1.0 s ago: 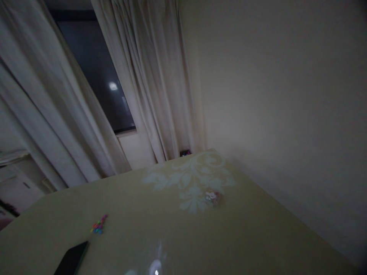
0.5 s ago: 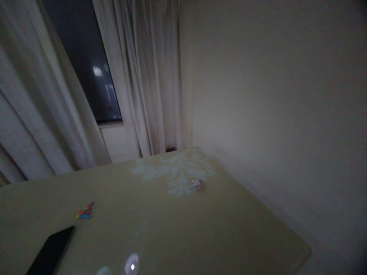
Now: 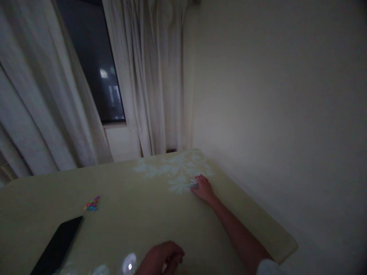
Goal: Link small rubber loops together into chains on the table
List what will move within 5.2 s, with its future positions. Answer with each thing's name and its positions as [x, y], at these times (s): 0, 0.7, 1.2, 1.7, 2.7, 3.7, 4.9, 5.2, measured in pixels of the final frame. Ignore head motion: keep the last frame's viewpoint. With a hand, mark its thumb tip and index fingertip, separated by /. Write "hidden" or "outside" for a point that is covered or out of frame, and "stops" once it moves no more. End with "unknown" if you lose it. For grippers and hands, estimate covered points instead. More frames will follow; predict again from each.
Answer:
clear plastic box: [195, 185] [165, 228] [162, 229] [162, 226] [161, 212] [145, 206] stops
clear lid with white label: [194, 181] [164, 222] [164, 223] [169, 212] [190, 192] stops
left hand: [181, 263]/[183, 262] [161, 236]/[161, 213] [161, 238]/[160, 217] [162, 235]/[158, 209] [153, 222]/[164, 209] [148, 209]/[142, 197] [149, 208]/[140, 196] [148, 207]/[139, 195]
right hand: [193, 188]/[194, 176] [170, 240]/[163, 214] [170, 242]/[165, 213] [171, 223]/[171, 201] [162, 227]/[160, 210] [155, 226]/[154, 213] [154, 220]/[154, 217] [156, 211]/[154, 209]

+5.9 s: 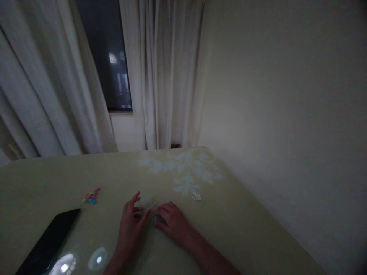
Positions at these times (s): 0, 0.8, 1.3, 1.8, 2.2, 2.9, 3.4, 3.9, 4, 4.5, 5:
clear plastic box: [146, 205] [148, 204] [149, 205] [150, 211] stops
pile of colorful rubber loops: [158, 219] [161, 222] [161, 222] [161, 222] [162, 222] [167, 230] [164, 230] [166, 232] [166, 232] [164, 229] [170, 221]
left hand: [148, 208]/[139, 193] [146, 209]/[142, 198] [144, 211]/[148, 207] [142, 221]/[141, 217] [144, 246]/[150, 225] [159, 228]/[165, 226] [140, 253]/[151, 229] [162, 227]/[165, 226] [154, 231]/[158, 226] [154, 240]/[157, 231] [157, 236]/[162, 222]
right hand: [153, 226]/[153, 216] [187, 196]/[188, 189] [196, 195]/[197, 190] [189, 196]/[188, 188] [159, 234]/[161, 220] [171, 229]/[168, 227] [165, 249]/[165, 219] [167, 222]/[164, 223] [170, 218]/[165, 219] [160, 239]/[160, 222] [169, 237]/[171, 213]

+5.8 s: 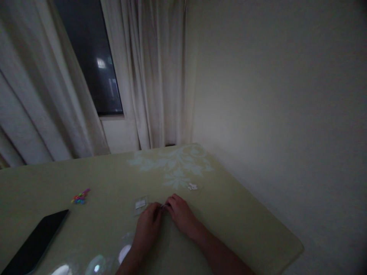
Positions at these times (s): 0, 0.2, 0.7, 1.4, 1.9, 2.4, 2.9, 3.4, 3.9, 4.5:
clear plastic box: [140, 205] [140, 205] [140, 205] [144, 212] hidden hidden hidden hidden hidden hidden
left hand: [163, 208]/[165, 210] [160, 210]/[163, 206] [159, 215]/[164, 211] [144, 212]/[141, 200] [156, 218]/[160, 210] [156, 216]/[161, 216] [160, 209]/[160, 210] [156, 207]/[157, 207] [159, 212]/[161, 211] [159, 218]/[164, 220]
right hand: [167, 205]/[164, 207] [171, 201]/[165, 201] [168, 214]/[166, 203] [168, 210]/[167, 201] [172, 213]/[170, 209] [176, 208]/[172, 207] [178, 206]/[176, 206] [171, 205]/[168, 205] [173, 201]/[169, 198] [169, 203]/[167, 202]

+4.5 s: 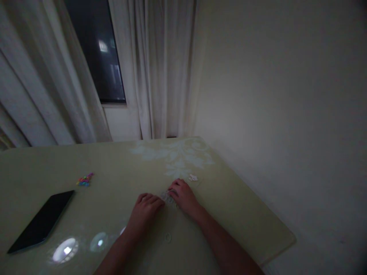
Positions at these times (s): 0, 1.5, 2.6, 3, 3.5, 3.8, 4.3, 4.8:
small chain of rubber loops: hidden hidden [160, 194] [166, 195] [164, 195] [155, 190] stops
left hand: [159, 205]/[164, 207] [157, 205]/[162, 206] [158, 196]/[162, 195] [166, 198]/[167, 194] [165, 196]/[164, 194] [158, 191]/[155, 187] stops
right hand: [169, 192]/[167, 191] [170, 199]/[170, 199] [170, 192]/[170, 193] [166, 194]/[167, 196] [165, 195]/[166, 195] [168, 188]/[168, 189] [166, 193]/[164, 193] [165, 193]/[166, 194]

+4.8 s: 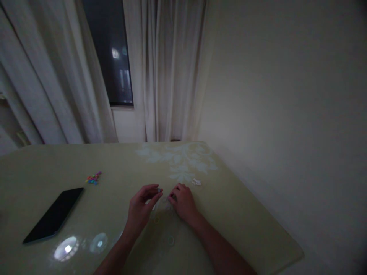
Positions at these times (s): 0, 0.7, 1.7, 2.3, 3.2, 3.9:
small chain of rubber loops: [159, 190] [164, 192] [162, 193] [161, 194] [161, 196] [166, 195]
left hand: [161, 193]/[158, 187] [165, 195]/[162, 190] [162, 194]/[160, 190] [165, 196]/[161, 191] [162, 193]/[162, 190] [169, 200]/[166, 191]
right hand: [169, 196]/[169, 197] [168, 192]/[168, 194] [184, 199]/[182, 200] [185, 189]/[182, 189] [181, 198]/[183, 198] [173, 193]/[175, 193]

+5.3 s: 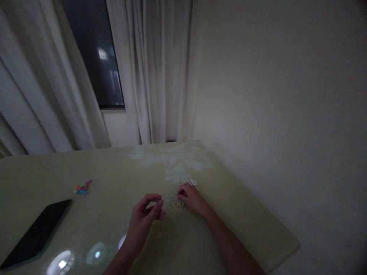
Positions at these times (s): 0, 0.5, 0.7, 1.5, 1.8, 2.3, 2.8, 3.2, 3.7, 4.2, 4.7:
right hand: [179, 196]/[178, 197] [173, 192]/[174, 192] [169, 195]/[171, 195] [164, 201]/[165, 203] [162, 203]/[164, 204] [181, 203]/[180, 201] [182, 197]/[181, 198] [170, 199]/[171, 199] [167, 206]/[167, 202] [171, 197]/[173, 195] [178, 194]/[177, 193]

